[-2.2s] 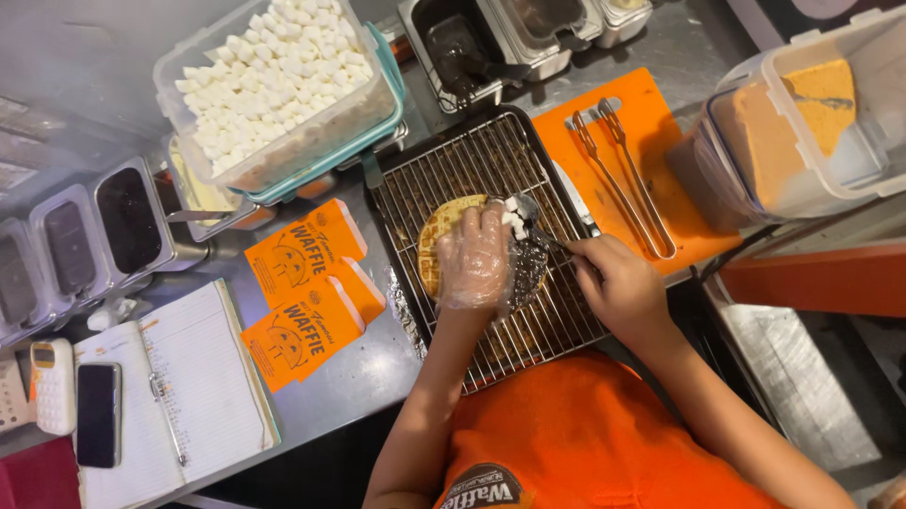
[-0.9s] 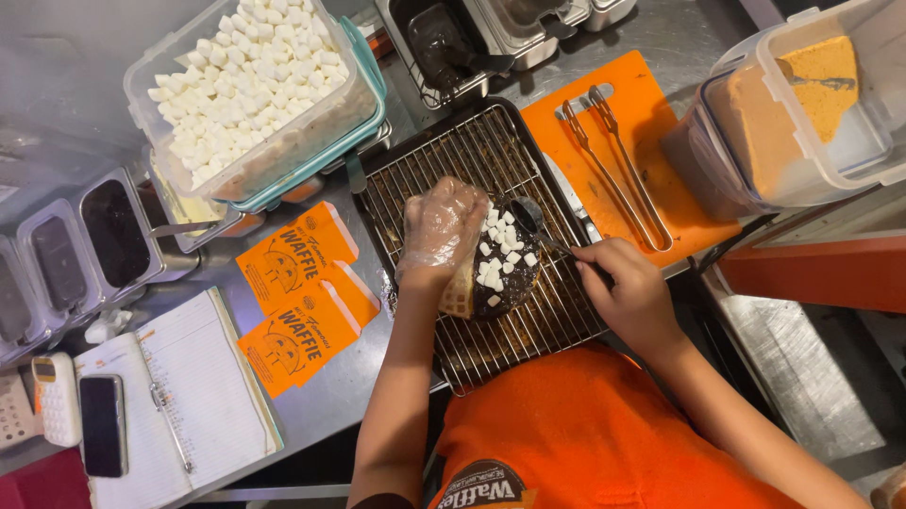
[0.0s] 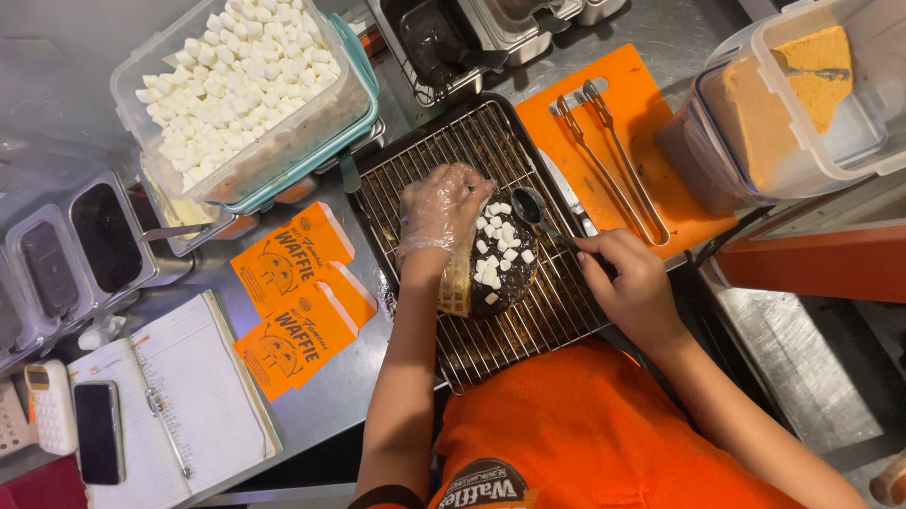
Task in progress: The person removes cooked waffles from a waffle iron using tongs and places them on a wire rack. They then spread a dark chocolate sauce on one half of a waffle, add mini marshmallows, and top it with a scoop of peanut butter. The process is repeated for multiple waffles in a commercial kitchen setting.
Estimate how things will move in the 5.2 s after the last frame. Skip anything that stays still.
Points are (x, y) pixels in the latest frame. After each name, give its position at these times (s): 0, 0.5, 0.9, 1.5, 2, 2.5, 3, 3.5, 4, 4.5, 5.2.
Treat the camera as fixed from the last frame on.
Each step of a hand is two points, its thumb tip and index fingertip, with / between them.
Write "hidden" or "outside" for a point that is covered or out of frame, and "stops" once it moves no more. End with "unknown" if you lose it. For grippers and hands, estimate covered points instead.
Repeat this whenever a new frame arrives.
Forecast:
black measuring scoop: (561, 236) (557, 236) (556, 241) (557, 240) (557, 253) (613, 223) (609, 238) (585, 264) (574, 273) (574, 281) (568, 253)
left hand: (500, 190)/(482, 189) (502, 194)/(488, 198) (501, 202)/(480, 204) (489, 236)/(492, 232) (482, 237)/(484, 233) (534, 208)/(520, 192) (529, 190)/(528, 196) (505, 237)/(498, 236) (485, 257)/(480, 243) (492, 272)/(477, 263) (483, 273)/(479, 269)
right hand: (583, 254)/(581, 243) (577, 252)/(576, 241) (576, 256)/(575, 244) (582, 257)/(579, 245) (579, 268)/(576, 255) (633, 241)/(633, 230) (630, 258)/(628, 247) (611, 283)/(609, 269) (606, 292)/(601, 277) (606, 296)/(600, 284) (600, 274)/(595, 263)

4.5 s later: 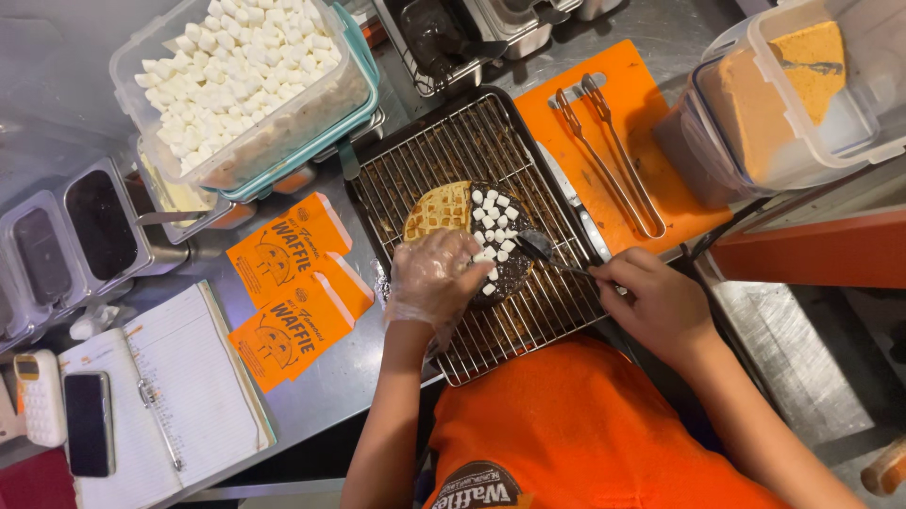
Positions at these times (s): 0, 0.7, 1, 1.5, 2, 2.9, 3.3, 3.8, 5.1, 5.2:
black measuring scoop: (571, 267) (565, 239) (570, 245) (605, 229) (615, 235) (456, 95) (285, 28) (279, 64) (546, 275) (543, 277)
left hand: (489, 259)/(474, 250) (481, 259)/(477, 256) (479, 258)/(473, 260) (493, 232)/(488, 231) (530, 220)/(546, 210) (476, 214)/(479, 198) (216, 161)/(240, 144) (221, 80)/(186, 3) (492, 284)/(475, 249) (506, 289)/(470, 252)
right hand: (601, 282)/(596, 270) (596, 260)/(591, 249) (601, 264)/(595, 252) (630, 247)/(628, 235) (639, 256)/(638, 243) (496, 117)/(485, 88) (326, 19)/(318, 24) (305, 55)/(289, 56) (568, 299)/(559, 278) (565, 300)/(555, 280)

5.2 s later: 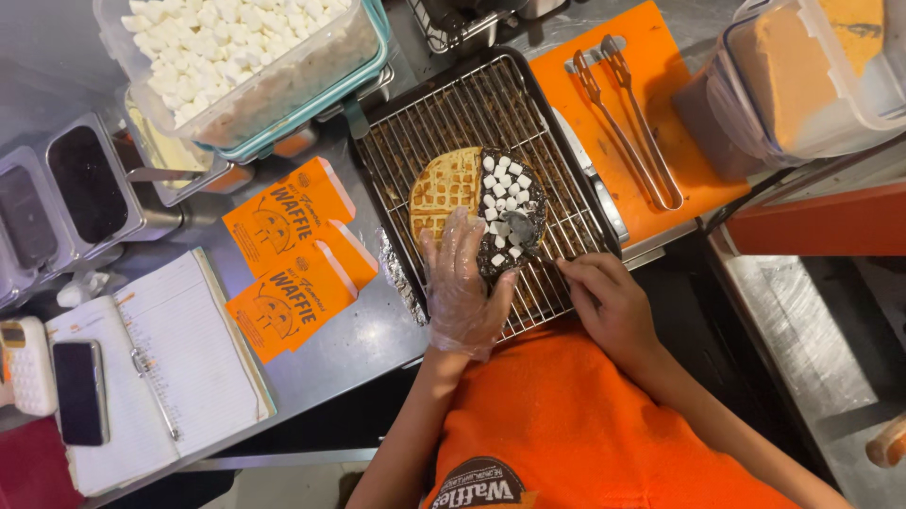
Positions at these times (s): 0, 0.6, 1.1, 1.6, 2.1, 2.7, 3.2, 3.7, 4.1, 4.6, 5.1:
black measuring scoop: (549, 257) (569, 251) (560, 264) (566, 254) (584, 247) (583, 251) (394, 34) outside (272, 4) stops
left hand: (512, 268)/(477, 228) (497, 272)/(466, 234) (489, 277)/(485, 245) (481, 301)/(469, 275) (472, 290)/(473, 275) (507, 233)/(518, 222) (463, 236)/(466, 233) (445, 221)/(449, 217) (480, 207)/(487, 203) (497, 207)/(505, 205) (498, 209)/(505, 205)
right hand: (572, 282)/(562, 260) (591, 277)/(583, 258) (586, 291)/(575, 272) (588, 279)/(581, 261) (605, 273)/(601, 256) (605, 278)/(605, 259) (440, 57)/(423, 29) (339, 20)/outside outside (851, 43)/(846, 24) (895, 14)/(882, 9)

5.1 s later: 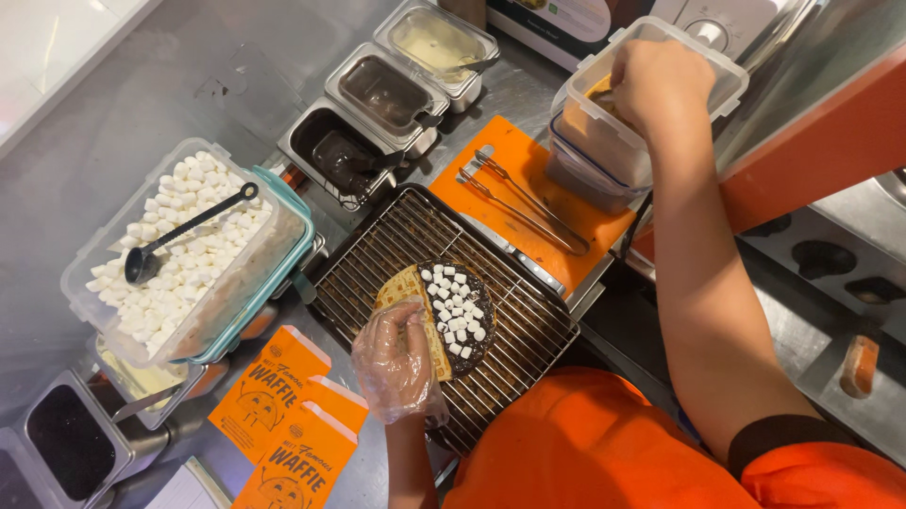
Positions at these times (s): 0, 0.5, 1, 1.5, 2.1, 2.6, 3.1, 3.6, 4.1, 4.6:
metal spoon: (609, 96) (606, 94) (626, 82) (644, 69) (443, 298) (445, 286) (423, 268) (436, 260) (425, 295) (448, 306)
left hand: (411, 314)/(415, 309) (412, 314)/(415, 307) (407, 315)/(409, 308) (397, 318)/(403, 314) (364, 339)/(351, 317) (365, 342)/(351, 321) (366, 344)/(352, 321) (365, 343)/(353, 321) (359, 347)/(351, 323) (352, 353)/(348, 327)
right hand: (628, 82)/(620, 81) (620, 95)/(612, 84) (631, 98)/(638, 61) (648, 90)/(664, 39) (454, 303)/(435, 269) (456, 290)/(438, 259) (437, 269)/(416, 244) (450, 263)/(432, 238) (446, 295)/(423, 267) (470, 311)/(446, 288)

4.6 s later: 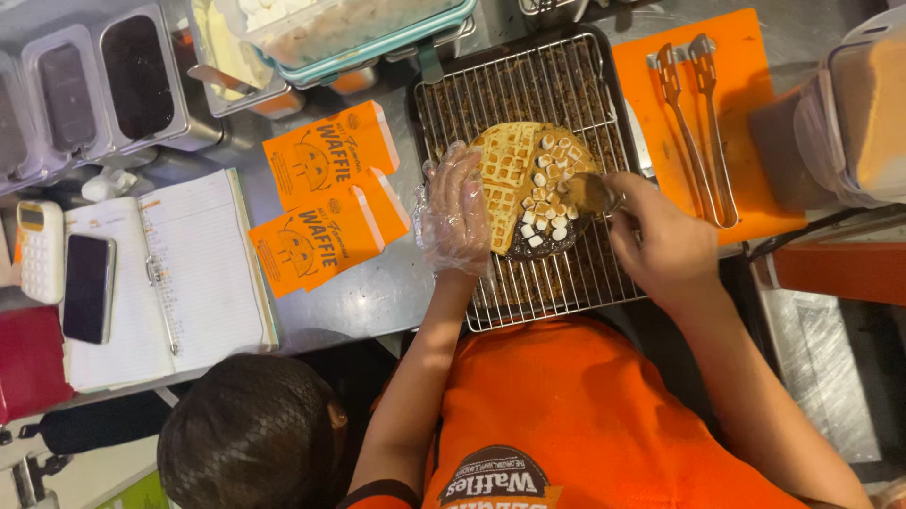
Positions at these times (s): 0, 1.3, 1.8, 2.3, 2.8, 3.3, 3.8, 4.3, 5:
waffle with chocolate and marshmallows: (532, 189) (532, 189) (532, 189) (532, 189) (527, 191) (532, 193) (582, 183) (578, 154) (544, 67)
metal spoon: (609, 199) (600, 224) (557, 243) (595, 228) (632, 189) (668, 186) outside outside outside
metal tongs: (699, 134) (699, 134) (699, 134) (699, 134) (699, 134) (699, 134) (699, 134) (699, 134) (660, 111)
left hand: (468, 185)/(477, 157) (472, 182)/(484, 157) (470, 180)/(483, 156) (469, 179)/(484, 157) (480, 178)/(474, 166) (503, 190)/(463, 179) (623, 217)/(612, 156) (559, 212)/(604, 168) (615, 194)/(648, 163)
right hand: (614, 219)/(613, 179) (605, 237)/(602, 202) (567, 256)/(556, 222) (605, 241)/(602, 206) (637, 204)/(644, 165) (671, 197)/(686, 156) outside outside (707, 136)/(708, 135)

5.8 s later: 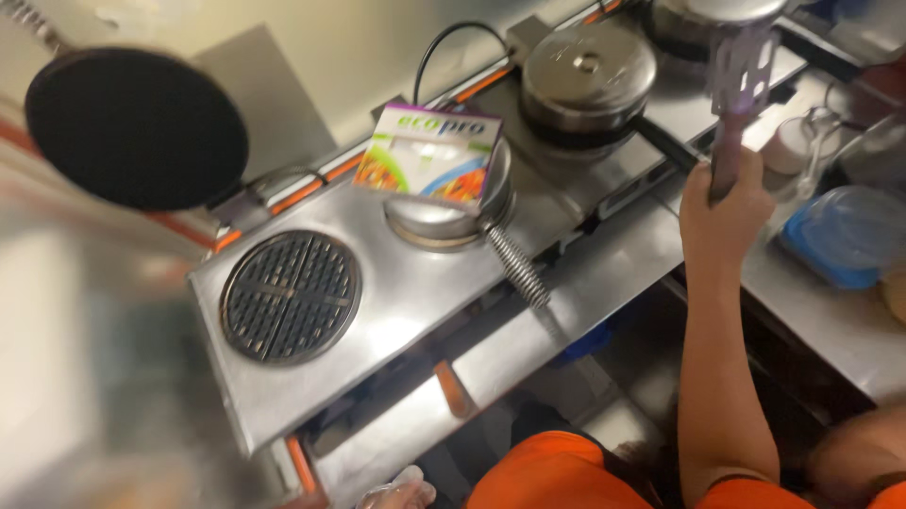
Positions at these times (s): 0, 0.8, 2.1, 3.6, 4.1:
metal tongs: (736, 106) hidden (710, 61) (582, 29) outside
round waffle iron lid: (587, 73) (538, 0) outside outside hidden
plain round waffle: hidden (579, 126) (606, 115) outside outside
left hand: (415, 445)/(408, 415) (455, 362)/(449, 336) (561, 107)/(553, 95) (340, 5)/outside outside
right hand: (701, 166)/(709, 160) outside (707, 79)/(706, 76) (634, 58)/(647, 33) outside

